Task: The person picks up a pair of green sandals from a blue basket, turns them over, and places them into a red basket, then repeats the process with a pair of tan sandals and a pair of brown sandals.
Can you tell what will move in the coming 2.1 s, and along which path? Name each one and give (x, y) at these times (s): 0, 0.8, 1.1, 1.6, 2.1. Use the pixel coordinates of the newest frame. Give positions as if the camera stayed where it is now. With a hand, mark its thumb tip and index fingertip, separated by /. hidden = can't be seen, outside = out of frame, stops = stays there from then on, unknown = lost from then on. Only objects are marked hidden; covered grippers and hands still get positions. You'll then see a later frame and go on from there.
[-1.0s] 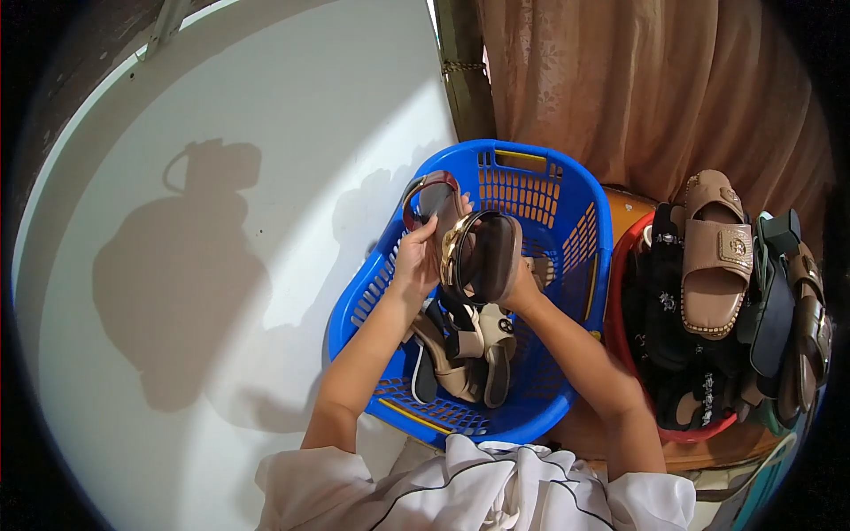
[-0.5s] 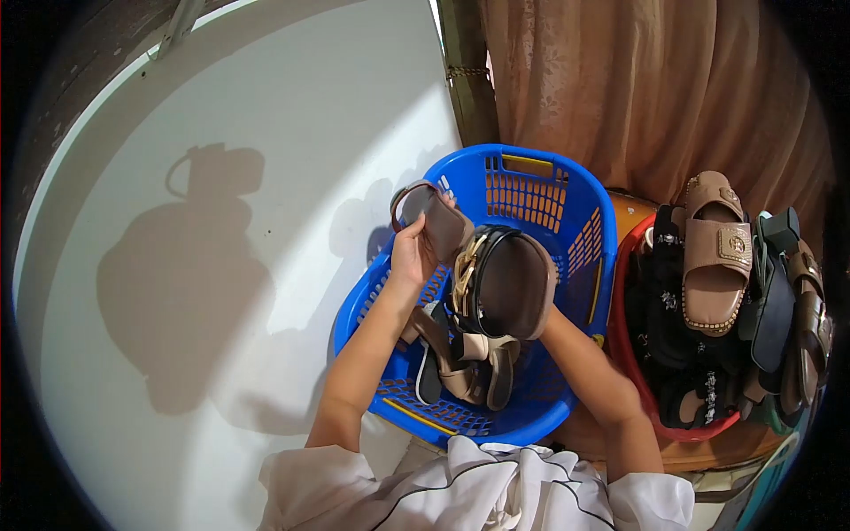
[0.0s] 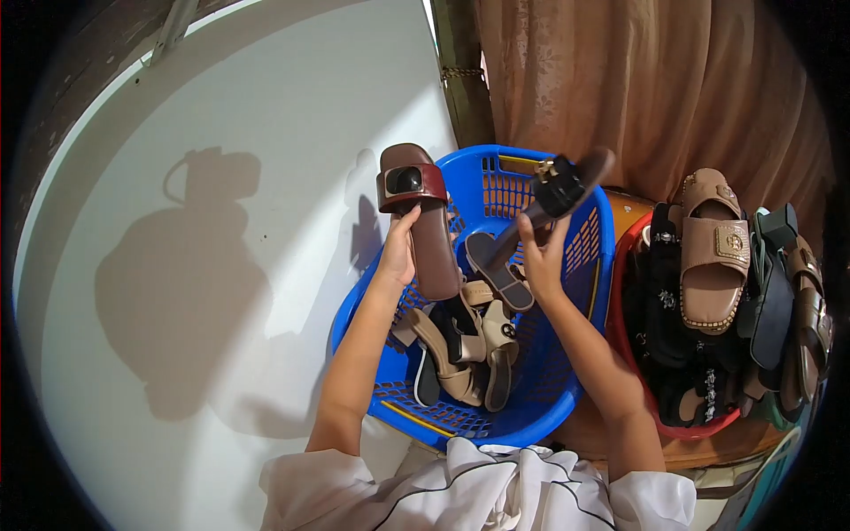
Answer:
brown sandal with burgundy strap and black buckle: (421, 219) (445, 231) stops
brown sandal with black strap and gold chain: (547, 207) (506, 224) stops
left hand: (417, 208)/(435, 203) (442, 218)/(456, 219) (442, 216)/(456, 214) (439, 218)/(459, 217) (441, 218)/(454, 212)
right hand: (521, 222)/(550, 196) (524, 221)/(521, 202) stops

